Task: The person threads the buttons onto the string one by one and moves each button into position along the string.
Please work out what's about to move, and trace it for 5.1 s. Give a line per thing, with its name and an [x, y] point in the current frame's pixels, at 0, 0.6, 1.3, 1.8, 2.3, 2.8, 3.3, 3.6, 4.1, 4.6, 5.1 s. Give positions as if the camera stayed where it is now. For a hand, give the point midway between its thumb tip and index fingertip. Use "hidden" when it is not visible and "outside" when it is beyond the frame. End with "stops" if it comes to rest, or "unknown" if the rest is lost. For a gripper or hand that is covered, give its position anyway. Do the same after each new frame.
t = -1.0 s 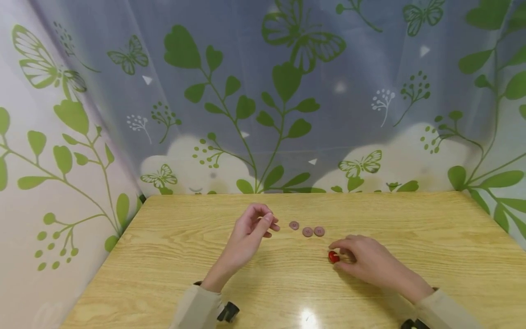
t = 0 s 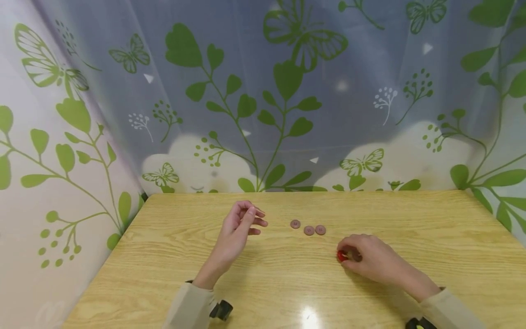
thin yellow string: [299, 235] [302, 236] [302, 239] [302, 237] [305, 237] [311, 230] [313, 231] [318, 233] [332, 231] [342, 232] [347, 232]
left hand: [257, 207] [261, 212] [288, 222] [294, 224] [295, 225] [295, 226] [299, 227] [302, 229] [302, 228] [305, 226] [309, 226]
right hand: [335, 254] [339, 255] [314, 236] [303, 232] [303, 231] [305, 227] [306, 229] [311, 230] [323, 229] [332, 229] [336, 228]

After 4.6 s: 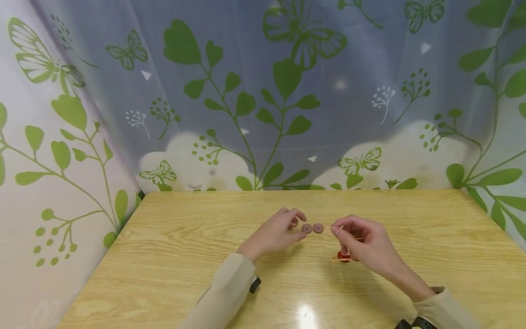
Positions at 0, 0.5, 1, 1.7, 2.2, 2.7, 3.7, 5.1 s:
round mauve button: [307, 228] [307, 229] [306, 229] [302, 225] [297, 216] [298, 216] [300, 223] [309, 233]
thin yellow string: [340, 230] [345, 231] [348, 231] [349, 232] [348, 232] [348, 233] [340, 234] [325, 237]
left hand: [303, 224] [307, 224] [307, 226] [303, 218] [299, 206] [298, 209] [299, 222] [308, 230]
right hand: [330, 227] [334, 226] [337, 227] [339, 228] [339, 229] [338, 229] [329, 229] [317, 234]

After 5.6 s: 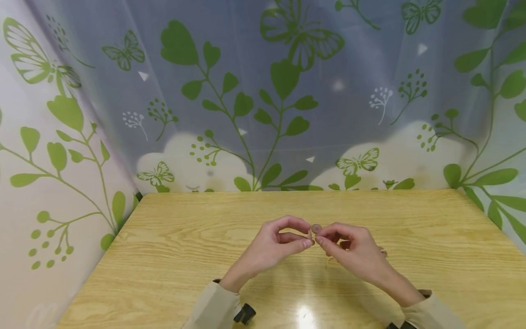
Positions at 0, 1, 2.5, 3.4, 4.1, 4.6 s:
thin yellow string: [324, 239] [323, 241] [310, 240] [305, 237] [304, 236] [300, 234]
left hand: [307, 232] [306, 233] [300, 236] [291, 231] [288, 233] [280, 226]

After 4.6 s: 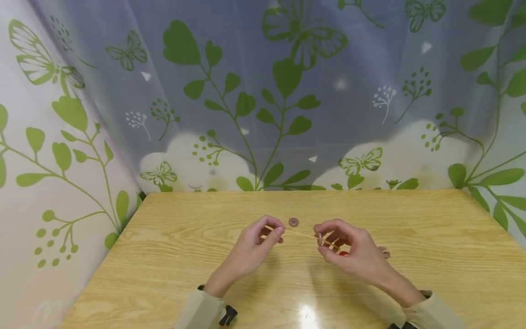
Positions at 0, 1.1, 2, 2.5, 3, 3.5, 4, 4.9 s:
round mauve button: [320, 239] [322, 244] [328, 248] [329, 252] [330, 254] [333, 256] stops
left hand: [282, 226] [273, 221] [269, 220] [266, 220] [264, 219] stops
right hand: [315, 237] [318, 240] [322, 245] [325, 249] [327, 251] [330, 252] [330, 254] [333, 256]

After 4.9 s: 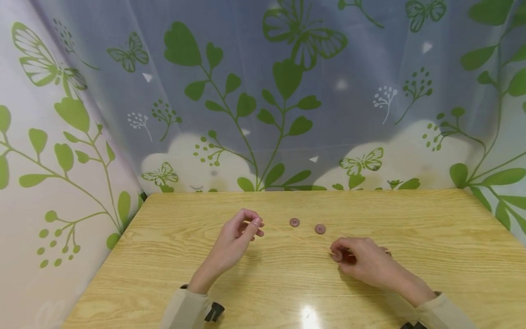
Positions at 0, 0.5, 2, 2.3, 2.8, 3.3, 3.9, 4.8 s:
thin yellow string: [298, 238] [301, 239] [299, 240] [298, 238] [302, 241] [303, 236] [306, 236] [327, 233]
left hand: [261, 219] [268, 222] [290, 224] [290, 224] [289, 225] [292, 227] [299, 232] [311, 228]
right hand: [334, 256] [329, 250] [303, 234] [296, 233] [299, 231] [300, 233] [307, 233] [327, 231]

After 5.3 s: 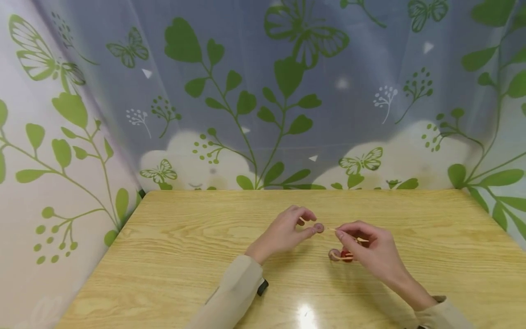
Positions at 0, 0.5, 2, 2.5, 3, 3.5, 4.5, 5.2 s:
round mauve button: [319, 228] [318, 227] [317, 228] [316, 228] [312, 224] [303, 222] [300, 226] [305, 233]
thin yellow string: [344, 234] [349, 234] [355, 234] [357, 234] [358, 235] [357, 234] [350, 237] [341, 240]
left hand: [316, 221] [319, 223] [317, 227] [315, 226] [314, 223] [304, 218] [301, 224] [305, 231]
right hand: [334, 229] [338, 228] [344, 228] [345, 229] [345, 228] [344, 229] [339, 232] [330, 235]

